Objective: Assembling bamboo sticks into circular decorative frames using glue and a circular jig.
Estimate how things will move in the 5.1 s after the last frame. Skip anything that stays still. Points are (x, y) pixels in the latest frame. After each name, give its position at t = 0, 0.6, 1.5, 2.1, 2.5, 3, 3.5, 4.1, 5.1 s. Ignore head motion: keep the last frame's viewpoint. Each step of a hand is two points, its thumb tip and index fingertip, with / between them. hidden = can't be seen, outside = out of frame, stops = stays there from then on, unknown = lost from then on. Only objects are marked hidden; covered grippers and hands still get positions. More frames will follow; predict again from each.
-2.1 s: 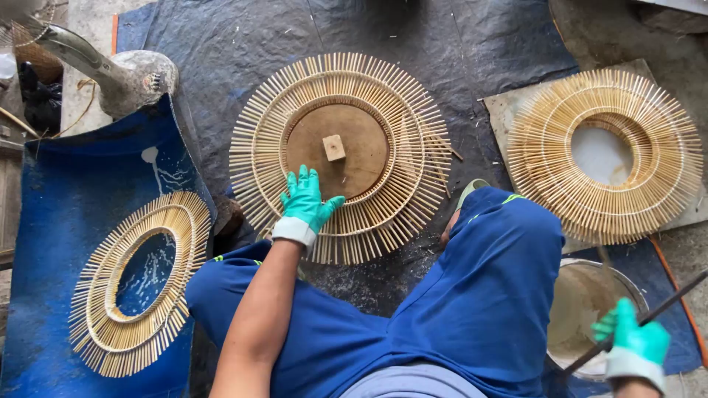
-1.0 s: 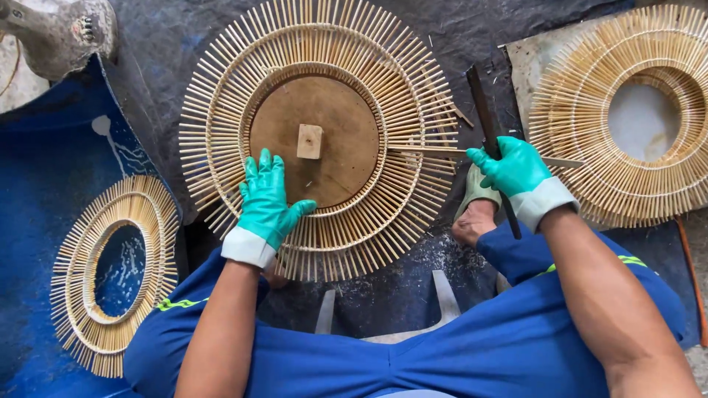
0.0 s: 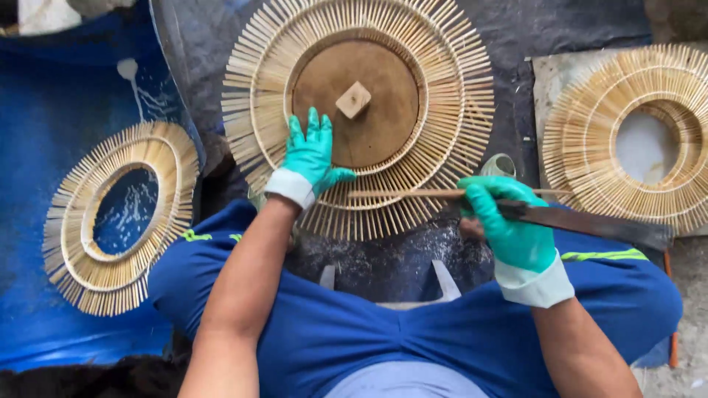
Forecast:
circular bamboo spoke frame: (357, 105) (358, 116) (357, 115) (358, 117) (356, 116) (356, 119) (356, 118) (359, 121) (353, 119)
round wooden turntable jig: (355, 104) (356, 115) (354, 112) (354, 115) (354, 113) (352, 117) (354, 117) (355, 120) (350, 116)
long dark metal blade: (559, 219) (534, 234) (536, 147) (574, 138) (534, 151) (551, 147) (534, 151) (542, 149) (565, 179)
thin bamboo glue stick: (459, 193) (451, 208) (511, 158) (534, 149) (510, 165) (522, 160) (511, 165) (516, 160) (457, 179)
left hand: (354, 179)/(322, 117) (349, 188)/(322, 125) (347, 190)/(320, 127) (339, 178)/(313, 125) (355, 176)/(313, 119) (336, 175)/(315, 119) (357, 176)/(316, 120) (358, 177)/(318, 123) (351, 175)/(318, 117)
right hand: (473, 193)/(468, 186) (465, 202)/(459, 193) (502, 152)/(511, 159) (527, 141)/(534, 149) (500, 155)/(510, 163) (513, 153)/(525, 161) (500, 157)/(512, 164) (508, 152)/(518, 162) (479, 174)/(482, 163)

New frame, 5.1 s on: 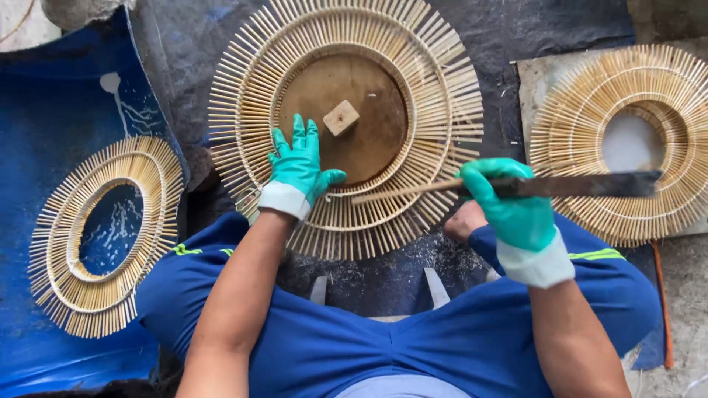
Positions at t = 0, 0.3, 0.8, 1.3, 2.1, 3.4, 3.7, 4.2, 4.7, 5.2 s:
long dark metal blade: (553, 186) (561, 200) (527, 211) (553, 155) (529, 190) (589, 158) (529, 153) (590, 156) (567, 172) (516, 157)
thin bamboo glue stick: (448, 185) (456, 196) (448, 203) (525, 166) (457, 177) (525, 159) (501, 168) (512, 157) (474, 171) (492, 168)
right hand: (470, 180)/(473, 170) (471, 189)/(471, 181) (457, 200)/(455, 193) (515, 156)/(526, 166) (476, 169)/(471, 165) (521, 154)/(522, 155) (494, 159)/(502, 168) (518, 152)/(516, 156) (499, 162)/(500, 159) (489, 161)/(495, 169)

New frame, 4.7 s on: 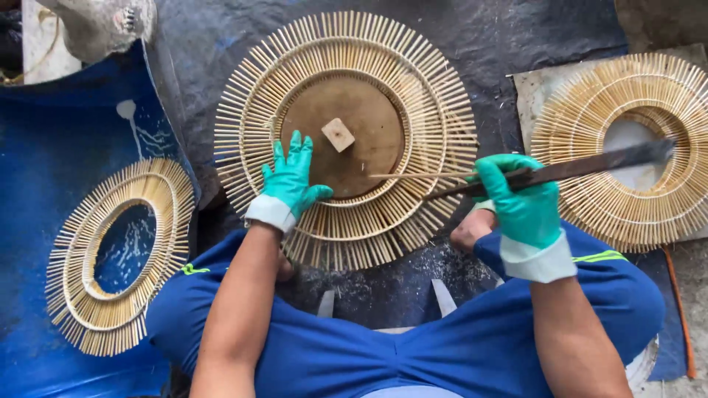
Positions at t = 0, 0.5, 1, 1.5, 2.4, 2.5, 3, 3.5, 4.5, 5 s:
long dark metal blade: (553, 172) (509, 160) (520, 162) (518, 154) (514, 159) (511, 161) (492, 278) (464, 273) (465, 263) (462, 262)
thin bamboo glue stick: (465, 175) (486, 171) (497, 173) (496, 164) (490, 169) (489, 169) (456, 205) (435, 239) (443, 222) (450, 223)
left hand: (330, 195)/(306, 139) (339, 192)/(305, 140) (327, 189)/(306, 134) (342, 189)/(304, 136) (344, 186)/(304, 133) (343, 186)/(303, 133) (343, 182)/(303, 127) (338, 184)/(308, 127) (352, 192)/(321, 132) (349, 189)/(319, 129)
right hand: (487, 166)/(489, 162) (483, 164)/(490, 172) (492, 165)/(499, 172) (489, 155)/(497, 163) (485, 161)/(493, 168) (484, 161)/(492, 168) (479, 210)/(464, 205) (454, 232)/(437, 219) (462, 217)/(444, 207) (467, 221)/(444, 237)

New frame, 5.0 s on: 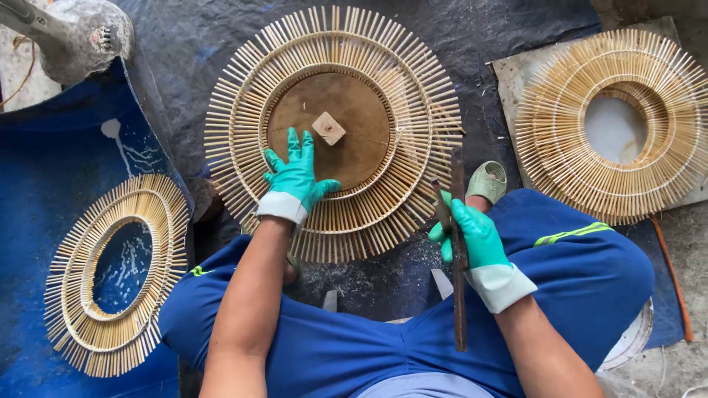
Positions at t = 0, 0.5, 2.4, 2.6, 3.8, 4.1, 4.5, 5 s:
circular bamboo spoke frame: (333, 134) (331, 132) (352, 69) (285, 53) (339, 129) (335, 124) (337, 143) (336, 147)
round wooden turntable jig: (329, 132) (329, 130) (354, 117) (354, 117) (354, 117) (335, 125) (339, 142) (331, 144)
long dark metal blade: (458, 249) (463, 243) hidden outside (477, 113) (473, 122) (471, 149) (437, 113)
thin bamboo glue stick: (444, 212) (456, 200) hidden (621, 326) stops
left hand: (340, 188)/(305, 132) (340, 188)/(302, 138) (232, 173)/(219, 141) (109, 213)/(54, 184) (239, 184)/(237, 177) (243, 173)/(210, 170) (356, 116)/(330, 65) (357, 148)/(308, 110)
right hand: (458, 207)/(438, 226) (466, 196)/(442, 188) unknown

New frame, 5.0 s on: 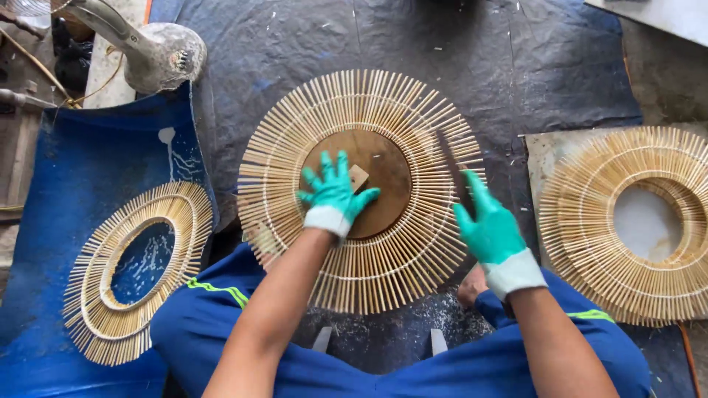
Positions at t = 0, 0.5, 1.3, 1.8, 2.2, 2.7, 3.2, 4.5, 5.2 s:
circular bamboo spoke frame: (361, 190) (370, 181) (370, 184) (353, 176) (352, 176) stops
round wooden turntable jig: (356, 184) (364, 173) (366, 170) (355, 160) stops
long dark metal blade: (459, 182) (440, 211) (446, 208) (493, 270) (484, 278) (470, 279) (475, 268) stops
left hand: (380, 196)/(343, 152) (350, 232)/(336, 171) (369, 239)/(345, 182) (376, 212)/(334, 172) (375, 214)/(331, 173) (378, 211)/(330, 175) (375, 214)/(330, 174) stops
right hand: (462, 205)/(477, 169) (446, 239)/(440, 209) (447, 233)/(442, 206) (496, 244)/(496, 225) (490, 248)/(488, 240) (470, 248)/(469, 235) (483, 241)/(484, 229) (474, 243)/(472, 233) (481, 240)/(481, 229)

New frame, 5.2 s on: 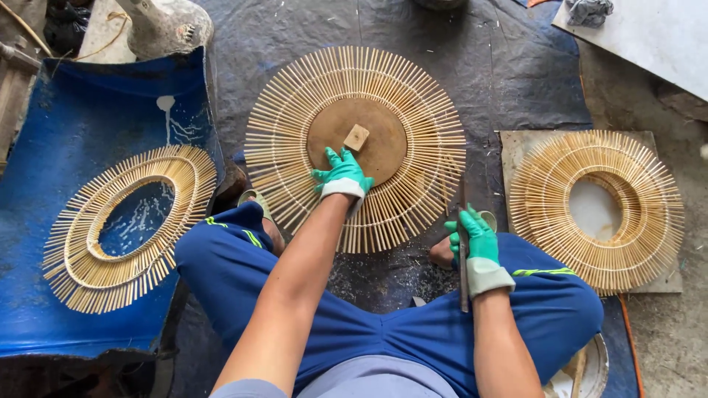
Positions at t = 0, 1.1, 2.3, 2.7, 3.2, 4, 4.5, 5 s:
long dark metal blade: (462, 243) (467, 235) (473, 236) (472, 239) (470, 234) (468, 236) (475, 234) (473, 239)

